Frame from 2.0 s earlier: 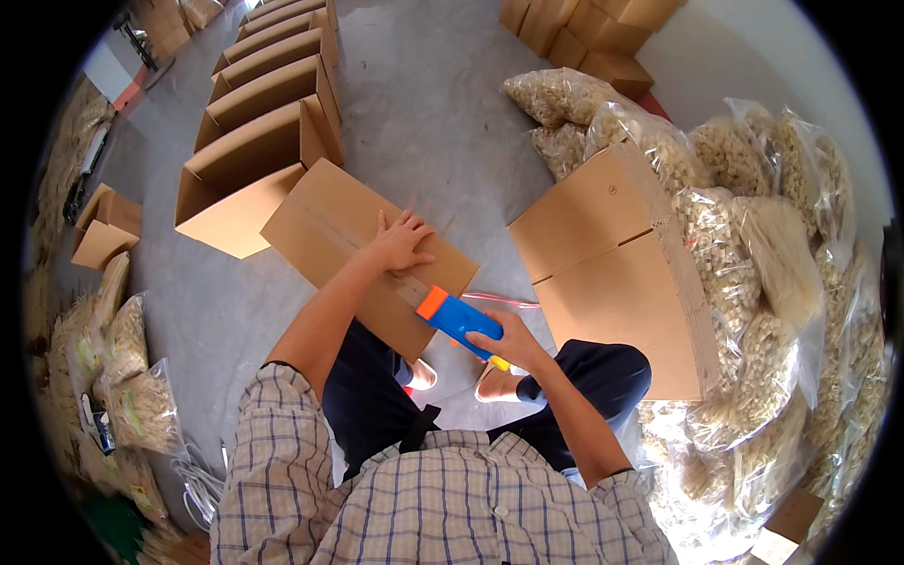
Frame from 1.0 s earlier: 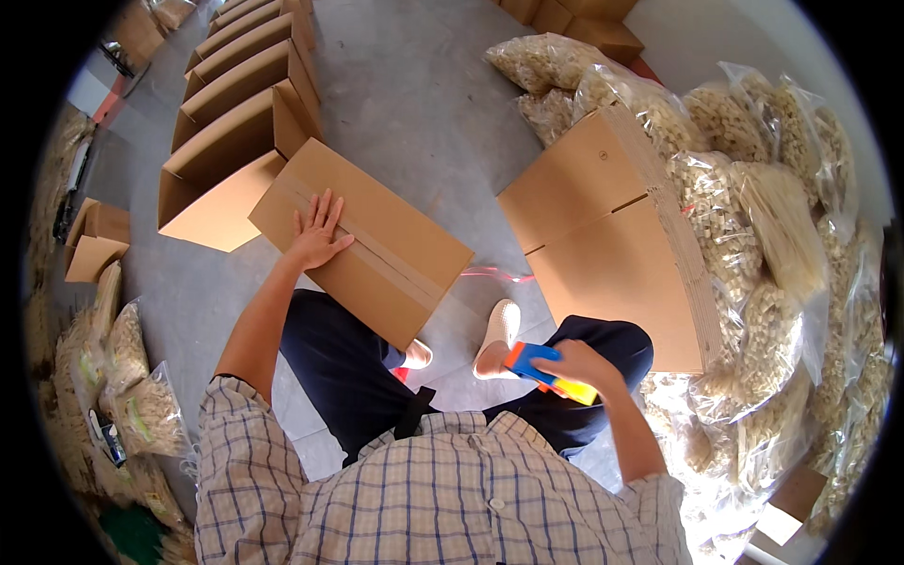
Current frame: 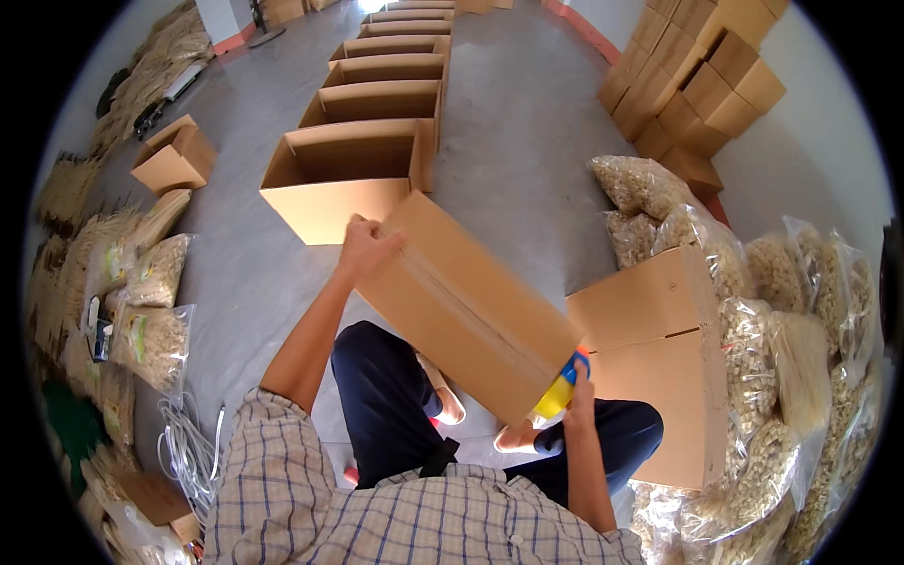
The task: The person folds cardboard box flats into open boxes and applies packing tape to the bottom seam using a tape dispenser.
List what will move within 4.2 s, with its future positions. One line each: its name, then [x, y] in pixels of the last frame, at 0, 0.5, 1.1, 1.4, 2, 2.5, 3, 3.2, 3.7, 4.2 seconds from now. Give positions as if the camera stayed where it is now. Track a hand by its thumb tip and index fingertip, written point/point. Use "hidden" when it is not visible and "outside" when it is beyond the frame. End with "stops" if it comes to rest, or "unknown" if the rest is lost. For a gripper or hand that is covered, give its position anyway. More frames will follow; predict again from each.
blue and orange tape dispenser: [562, 386] [510, 255] [666, 357] [724, 414] [693, 439] [713, 470] [726, 427] [660, 366] [520, 381] [526, 389]
brown cardboard box: [466, 307] [283, 169] [332, 238] stops
brown cardboard box: [643, 360] [643, 360] [643, 360] [643, 360] [643, 360] [628, 370] [547, 298] [513, 301] [463, 336] [473, 338]
left hand: [394, 231]/[374, 231] [143, 292]/[155, 263] [312, 262]/[321, 285] [374, 244]/[384, 263] [594, 340]/[622, 314] [638, 344]/[640, 345] [524, 234]/[530, 232] [493, 247]/[502, 247] [446, 203]/[433, 186] [458, 204]/[448, 195]
right hand: [576, 358]/[565, 361] [494, 301]/[518, 269] [635, 374]/[659, 366] [695, 418]/[722, 426] [663, 440]/[693, 444] [694, 475]/[706, 474] [709, 454]/[724, 440] [626, 397]/[654, 379] [499, 422]/[536, 391] [507, 420]/[541, 399]

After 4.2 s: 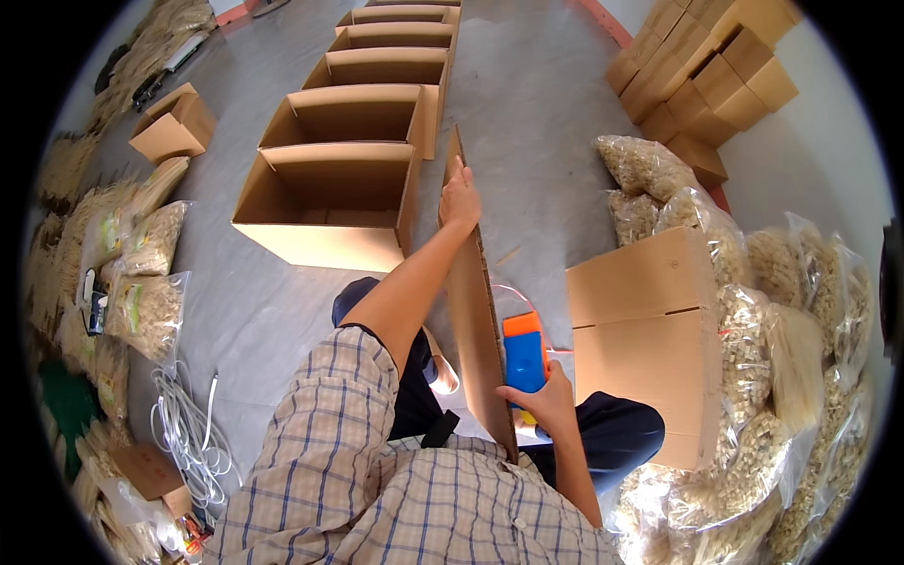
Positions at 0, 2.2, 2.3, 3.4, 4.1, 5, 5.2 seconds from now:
blue and orange tape dispenser: [525, 359] [617, 281] [609, 294] [496, 267] [493, 275] [500, 303] [496, 304]
brown cardboard box: [475, 304] [495, 307] [490, 315] [499, 326] [500, 323] [490, 341] [485, 342]
left hand: [466, 169]/[456, 159] [449, 273]/[432, 208] [449, 270]/[416, 205] [458, 232]/[466, 224] [473, 231]/[471, 240] [443, 265]/[437, 264] [429, 256]/[425, 270]
right hand: [505, 390]/[539, 370] [622, 291]/[622, 283] [614, 307]/[612, 298] [505, 283]/[503, 272] [503, 291]/[504, 279] [508, 321]/[512, 315] [505, 321]/[509, 314]

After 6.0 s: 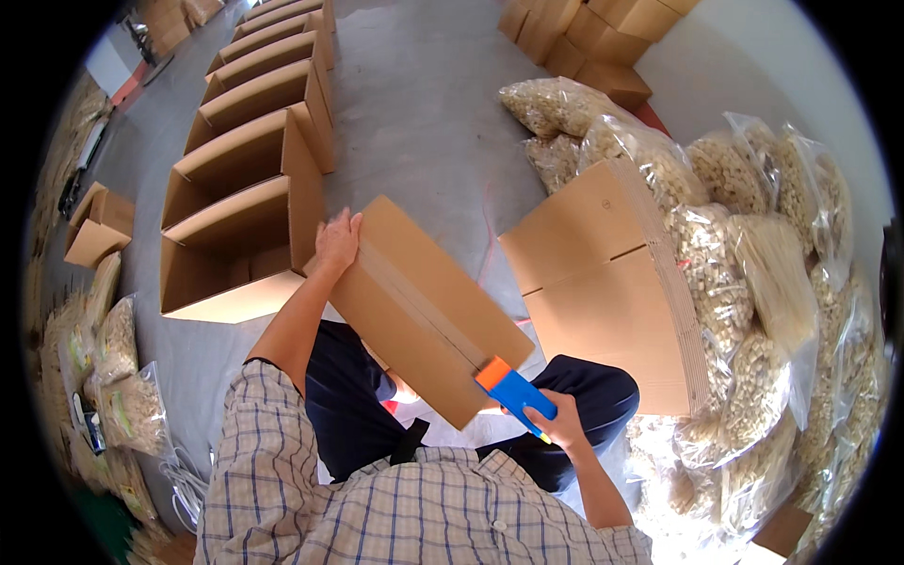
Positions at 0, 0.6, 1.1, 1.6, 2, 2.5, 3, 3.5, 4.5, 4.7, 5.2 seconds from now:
blue and orange tape dispenser: [516, 395] [541, 419] [450, 365] [501, 360] [582, 363] [518, 169] [314, 279] [524, 293] [506, 298] [615, 310] [692, 343]
brown cardboard box: [421, 311] [381, 268] [380, 265] [416, 282] [443, 279] [193, 210] [199, 259] [249, 350] [296, 262] [274, 217] [249, 180]
left hand: [361, 216]/[348, 212] [401, 264]/[388, 226] [401, 260]/[388, 221] [361, 223]/[332, 201] [308, 244]/[278, 220] [80, 459]/[74, 425] [175, 386]/[197, 361] [194, 427]/[219, 399] [316, 256]/[331, 257] [277, 201]/[295, 196] [334, 215]/[345, 211]
right hand: [525, 414]/[527, 403] [544, 428]/[549, 422] [433, 369]/[455, 372] [524, 329]/[507, 340] [606, 322]/[587, 313] [451, 311]/[483, 267] [318, 340]/[334, 293] [521, 322]/[532, 300] [504, 323]/[515, 306] [603, 338]/[627, 320] [662, 351]/[695, 351]

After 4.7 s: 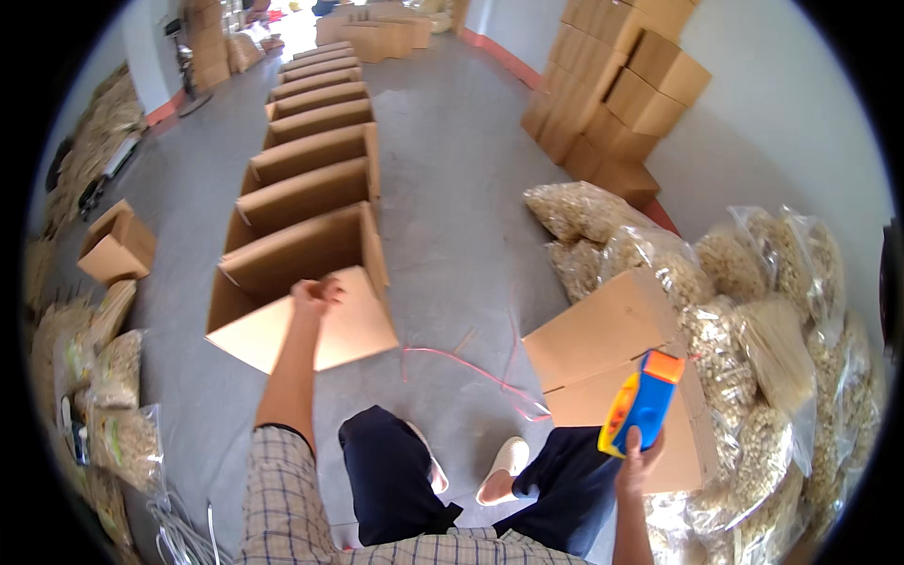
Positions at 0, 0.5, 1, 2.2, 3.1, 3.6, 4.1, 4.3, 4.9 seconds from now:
blue and orange tape dispenser: [641, 404] [702, 422] [683, 422] [699, 436] [521, 460] [580, 452] [612, 524] [557, 519] [619, 372]
brown cardboard box: [299, 292] [280, 252] stops
brown cardboard box: [610, 370] [610, 370] [610, 370] [462, 364] [432, 426] [462, 413] [478, 431] [472, 423] [491, 407]
left hand: [313, 281]/[331, 279] [376, 307]/[385, 304] [511, 389]/[513, 361] [430, 306]/[439, 304] [343, 300]/[345, 297] [361, 305]/[365, 266] [394, 351]/[433, 319] [421, 385]/[447, 357] [436, 407]/[454, 361]
right hand: [633, 428]/[650, 411] [674, 433]/[705, 428] [656, 429]/[680, 425] [673, 466]/[693, 439] [505, 488]/[532, 464] [559, 471]/[593, 462] [605, 553]/[616, 530] [553, 552]/[571, 521] [618, 396]/[615, 378]

